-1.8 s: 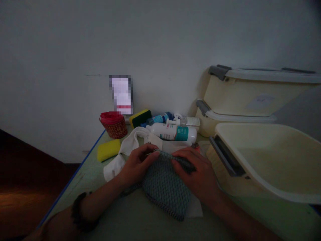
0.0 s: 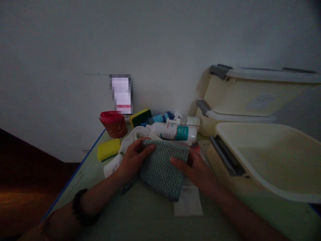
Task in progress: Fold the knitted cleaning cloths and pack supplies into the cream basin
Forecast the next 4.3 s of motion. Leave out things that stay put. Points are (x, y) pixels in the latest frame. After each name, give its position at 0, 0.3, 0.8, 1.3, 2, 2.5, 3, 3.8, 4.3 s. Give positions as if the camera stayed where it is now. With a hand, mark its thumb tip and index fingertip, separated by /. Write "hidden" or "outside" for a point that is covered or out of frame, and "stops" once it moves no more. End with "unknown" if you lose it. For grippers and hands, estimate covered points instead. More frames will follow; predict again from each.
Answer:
green knitted cleaning cloth: (163, 167) (169, 154) (167, 156) (168, 155) (168, 151) (168, 154) (167, 150) (168, 152) (166, 148)
left hand: (156, 146)/(153, 145) (160, 152)/(160, 142) (159, 152)/(162, 148) (154, 150)/(158, 146) (151, 150)/(157, 140) (147, 151)/(151, 146) unknown
right hand: (170, 161)/(170, 150) (173, 157)/(170, 152) (176, 152)/(171, 153) (179, 152)/(175, 149) (184, 157)/(180, 150) (184, 154)/(180, 150) (184, 152)/(181, 147) (191, 148)/(183, 151) (175, 155)/(174, 149)

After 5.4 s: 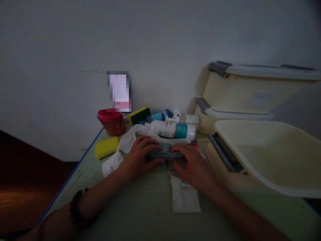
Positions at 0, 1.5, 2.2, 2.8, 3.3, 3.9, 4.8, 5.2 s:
left hand: (161, 162)/(162, 150) (160, 160)/(163, 150) (160, 162)/(163, 155) (160, 160)/(161, 155) (160, 161)/(161, 153) (156, 153)/(158, 147) (158, 156)/(159, 155) (159, 157)/(161, 151)
right hand: (175, 160)/(170, 153) (175, 159)/(172, 157) (176, 167)/(170, 162) (181, 166)/(169, 156) (179, 157)/(172, 152) (177, 153)/(175, 143) (174, 157)/(173, 151) (173, 156)/(174, 154)

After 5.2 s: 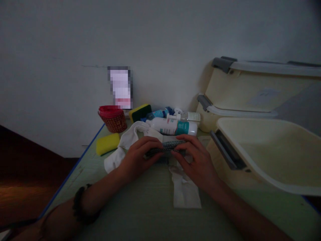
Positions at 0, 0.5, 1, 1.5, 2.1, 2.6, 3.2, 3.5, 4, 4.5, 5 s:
left hand: (160, 154)/(162, 148) (161, 152)/(162, 150) (159, 151)/(162, 150) (157, 151)/(160, 150) (160, 154)/(161, 151) (159, 151)/(161, 148) (156, 146)/(149, 128) (153, 139)/(148, 130) (158, 147)/(165, 144) (159, 146)/(165, 142) (153, 145)/(158, 137)
right hand: (175, 153)/(175, 151) (177, 150)/(177, 151) (175, 153)/(176, 150) (180, 149)/(178, 150) (179, 149)/(177, 144) (178, 150)/(177, 146) (179, 149)/(182, 134) (180, 152)/(185, 137) (177, 163)/(177, 154) (168, 171)/(172, 156) (183, 149)/(182, 148)

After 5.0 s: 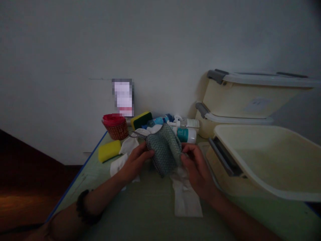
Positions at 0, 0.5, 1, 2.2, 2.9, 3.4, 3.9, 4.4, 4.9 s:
green knitted cleaning cloth: (164, 149) (164, 149) (165, 152) (165, 153) (167, 154) (165, 155) (160, 151) (160, 150) (162, 148)
left hand: (154, 152)/(159, 144) (149, 150)/(155, 138) (149, 148)/(154, 136) (157, 149)/(156, 145) (154, 148)/(157, 150) (153, 150)/(158, 149) (153, 155)/(157, 151) (155, 152)/(160, 148) (160, 158)/(163, 151)
right hand: (182, 156)/(182, 154) (179, 158)/(179, 145) (177, 157)/(176, 146) (177, 159)/(177, 146) (176, 161)/(176, 150) (174, 167)/(173, 154) (175, 167)/(166, 150) (170, 175)/(163, 152) (173, 167)/(167, 149)

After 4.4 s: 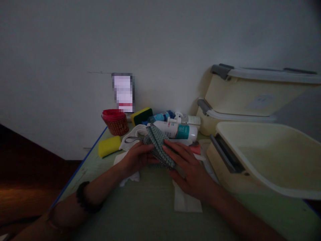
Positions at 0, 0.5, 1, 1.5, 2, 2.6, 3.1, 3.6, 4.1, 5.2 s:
green knitted cleaning cloth: (160, 146) (163, 145) (163, 143) (164, 143) (165, 140) (166, 156) (169, 153) (166, 159) (167, 161) (163, 161)
left hand: (156, 148)/(160, 145) (160, 154)/(163, 147) (162, 151)/(162, 142) (162, 155)/(162, 140) (161, 154)/(161, 142) (153, 164)/(167, 150) (162, 163)/(166, 143) (158, 156)/(164, 149) (159, 157)/(165, 153) (160, 162)/(161, 152)
right hand: (171, 171)/(163, 148) (174, 163)/(168, 145) (170, 167)/(164, 151) (173, 163)/(170, 160) (169, 168)/(161, 163) (180, 152)/(186, 132) (179, 154)/(182, 152) (176, 156)/(178, 159) (178, 154)/(179, 161) (176, 156)/(180, 158)

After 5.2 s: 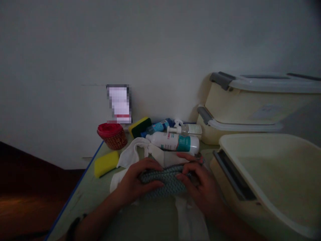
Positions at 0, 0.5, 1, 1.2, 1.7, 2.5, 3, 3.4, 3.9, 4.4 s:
green knitted cleaning cloth: (165, 181) (166, 184) (165, 183) (168, 175) (169, 178) (166, 174) (164, 176) (169, 173) (165, 188) (162, 173)
left hand: (161, 183)/(162, 171) (159, 177)/(162, 176) (158, 176)/(158, 168) (159, 187)/(159, 155) (158, 165)/(159, 159) (152, 166)/(155, 162) (153, 164)/(156, 159) (152, 158)/(153, 159) (159, 177)/(162, 172) (158, 169)/(155, 161)
right hand: (179, 175)/(182, 177) (181, 169)/(182, 174) (172, 176)/(186, 182) (179, 168)/(189, 178) (178, 169)/(184, 175) (176, 179)/(177, 173) (172, 182)/(172, 174) (180, 170)/(177, 167) (174, 178)/(176, 169) (183, 173)/(178, 157)

